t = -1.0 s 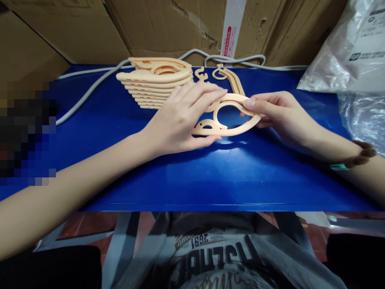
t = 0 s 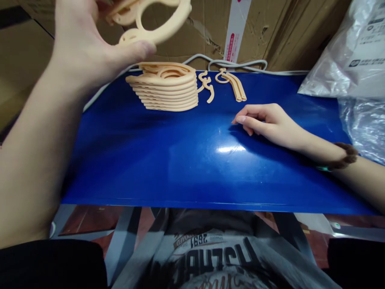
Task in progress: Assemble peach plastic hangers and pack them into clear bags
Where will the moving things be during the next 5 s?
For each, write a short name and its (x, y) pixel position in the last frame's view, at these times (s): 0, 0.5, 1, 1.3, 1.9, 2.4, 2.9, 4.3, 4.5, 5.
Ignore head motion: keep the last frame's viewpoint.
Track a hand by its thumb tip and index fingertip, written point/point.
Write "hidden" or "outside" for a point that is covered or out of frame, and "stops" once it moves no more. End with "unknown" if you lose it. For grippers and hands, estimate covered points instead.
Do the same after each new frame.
folded peach plastic hanger: (189, 86) (158, 62) (163, 65) stops
curved peach hanger arm: (235, 86) (235, 86) (235, 86) (235, 86) (235, 86) (235, 86) (235, 86) (233, 86) (235, 86) (239, 108)
curved peach hanger arm: (239, 85) (239, 85) (239, 85) (239, 85) (239, 85) (239, 85) (239, 85) (237, 84) (240, 83) (244, 105)
small peach hanger clip: (202, 80) (202, 80) (202, 80) (202, 80) (202, 80) (202, 80) (202, 80) (211, 96) (211, 99) (207, 99)
small peach hanger clip: (210, 90) (210, 90) (210, 90) (210, 90) (210, 90) (210, 90) (210, 90) (228, 124) (225, 119) (216, 111)
right hand: (234, 119)/(234, 127) (234, 123)/(234, 131) (234, 125)/(233, 131) (234, 125)/(233, 131) (233, 126)/(232, 132) (234, 127)/(233, 133) (233, 127)/(232, 133) (223, 86)/(220, 88) (225, 85)/(232, 80) (239, 114)/(231, 105)

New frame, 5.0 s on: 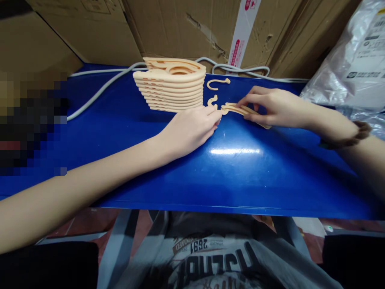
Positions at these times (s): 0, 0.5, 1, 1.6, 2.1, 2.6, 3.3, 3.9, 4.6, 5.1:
large peach hanger hook: (217, 82) (217, 82) (222, 83) (229, 89) (242, 109) (247, 97) (243, 96) (238, 102) (237, 105) (234, 107)
curved peach hanger arm: (244, 113) (249, 117) (249, 117) (249, 117) (249, 117) (249, 117) (256, 150) (252, 155) (203, 153) (201, 154)
curved peach hanger arm: (248, 110) (253, 114) (253, 114) (253, 114) (253, 114) (253, 114) (253, 114) (252, 132) (251, 118) (235, 117)
small peach hanger clip: (220, 115) (218, 117) (218, 116) (220, 119) (220, 122) (221, 122) hidden hidden hidden (225, 126)
left hand: (212, 123)/(215, 126) (213, 123)/(218, 120) (212, 123)/(217, 120) (212, 122)/(223, 120) (213, 123)/(217, 124) (213, 124)/(219, 121) (227, 139)/(236, 139) (225, 137)/(231, 137) (220, 131)/(223, 135) (224, 144)/(212, 138)
right hand: (243, 118)/(234, 109) (225, 84)/(228, 81) (237, 90)/(237, 90) (232, 96)/(237, 98) (246, 118)/(251, 121) (247, 110)/(251, 112) (244, 114)/(249, 113) (242, 115)/(237, 115) (241, 114)/(240, 114) (242, 115)/(242, 116)

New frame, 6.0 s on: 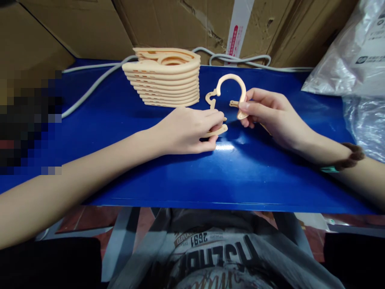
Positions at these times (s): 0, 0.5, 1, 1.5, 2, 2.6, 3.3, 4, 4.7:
large peach hanger hook: (237, 86) (254, 94) (253, 95) (251, 96) (252, 94) (248, 92) stops
curved peach hanger arm: (211, 134) (213, 126) (213, 123) (213, 123) (215, 121) (217, 117) (219, 119) (220, 119) (220, 122)
left hand: (213, 133)/(208, 135) (211, 128)/(215, 126) (214, 127)/(217, 121) (216, 125)/(219, 119) (217, 124)/(219, 117) (217, 122)/(220, 114) (219, 124)/(226, 112) (223, 122)/(228, 112) (224, 128)/(236, 110)
right hand: (233, 108)/(241, 109) (229, 116)/(243, 110) (234, 120)/(243, 113) (227, 122)/(236, 118) (231, 118)/(240, 114) (234, 113)/(240, 99) (236, 111)/(245, 98) (235, 110)/(245, 100) (236, 114)/(244, 105)

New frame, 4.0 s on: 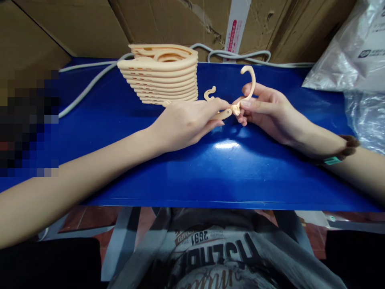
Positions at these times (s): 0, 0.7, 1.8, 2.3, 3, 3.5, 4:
large peach hanger hook: (250, 85) (248, 88) (247, 91) (245, 92) (245, 94) (245, 94) (233, 80)
curved peach hanger arm: (219, 116) (220, 120) (219, 123) (219, 125) (217, 125) (215, 123) (206, 116)
curved peach hanger arm: (231, 107) (231, 107) (231, 107) (231, 107) (231, 107) (231, 107) (253, 111)
left hand: (222, 120)/(227, 110) (223, 125)/(235, 107) (217, 123)/(226, 116) (219, 126)/(223, 118) (221, 128)/(223, 120) (218, 125)/(225, 112) (230, 118)/(219, 119)
right hand: (235, 107)/(245, 97) (235, 111)/(243, 102) (231, 114)/(243, 103) (229, 115)/(243, 105) (232, 119)/(246, 107) (228, 120)/(245, 109) (243, 103)/(236, 94)

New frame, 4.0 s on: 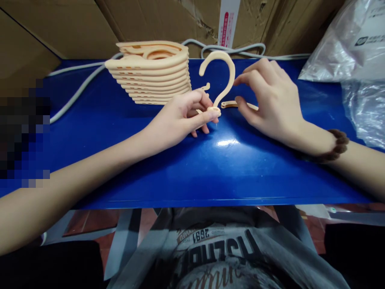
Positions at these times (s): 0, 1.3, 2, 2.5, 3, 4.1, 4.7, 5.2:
large peach hanger hook: (225, 74) (217, 81) (217, 84) (218, 87) (219, 85) (215, 83) (218, 87) (219, 89)
curved peach hanger arm: (200, 113) (188, 129) (187, 131) (188, 131) (188, 132) (185, 129) (184, 130) (184, 133)
curved peach hanger arm: (248, 106) (231, 119) (226, 119) (226, 118) (222, 121) (223, 119) (224, 121) (223, 123)
left hand: (225, 114)/(214, 116) (217, 104)/(218, 114) (224, 107)/(217, 117) (221, 111)/(217, 119) (222, 116)/(212, 118) (216, 108)/(214, 117) (218, 113)/(216, 116) (220, 116)/(211, 123)
right hand: (238, 98)/(231, 90) (220, 123)/(221, 117) (220, 122)/(224, 120) (220, 121)/(225, 118) (221, 127)/(219, 118) (219, 122)/(223, 121) (220, 126)/(219, 121) (220, 127)/(222, 121)

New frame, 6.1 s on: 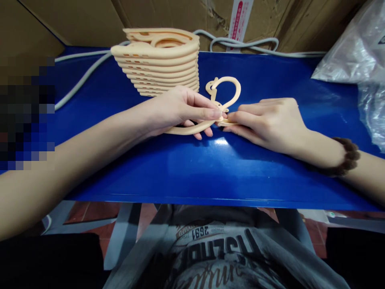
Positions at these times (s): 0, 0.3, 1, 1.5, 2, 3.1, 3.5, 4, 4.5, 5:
large peach hanger hook: (233, 89) (232, 88) (232, 88) (232, 84) (232, 84) (225, 70) (226, 72) (229, 79) stops
curved peach hanger arm: (230, 124) (229, 123) (229, 122) (229, 122) (229, 122) (230, 116) (233, 114) (236, 115) (233, 119) (232, 118)
left hand: (230, 114)/(219, 121) (229, 113)/(218, 120) (224, 118)/(223, 121) (225, 117)/(222, 122) (225, 116)/(221, 117) (227, 106)/(222, 112) (226, 101)/(226, 107) (228, 110)/(226, 113) (226, 114)/(221, 117) (227, 114)/(221, 119)
right hand: (226, 125)/(229, 123) (225, 126)/(229, 120) (225, 127)/(229, 120) (226, 127)/(227, 120) (226, 130)/(220, 115) (227, 120)/(229, 117) (229, 117)/(228, 114) (226, 119)/(228, 114) (226, 120)/(230, 117) (228, 123)/(225, 115)

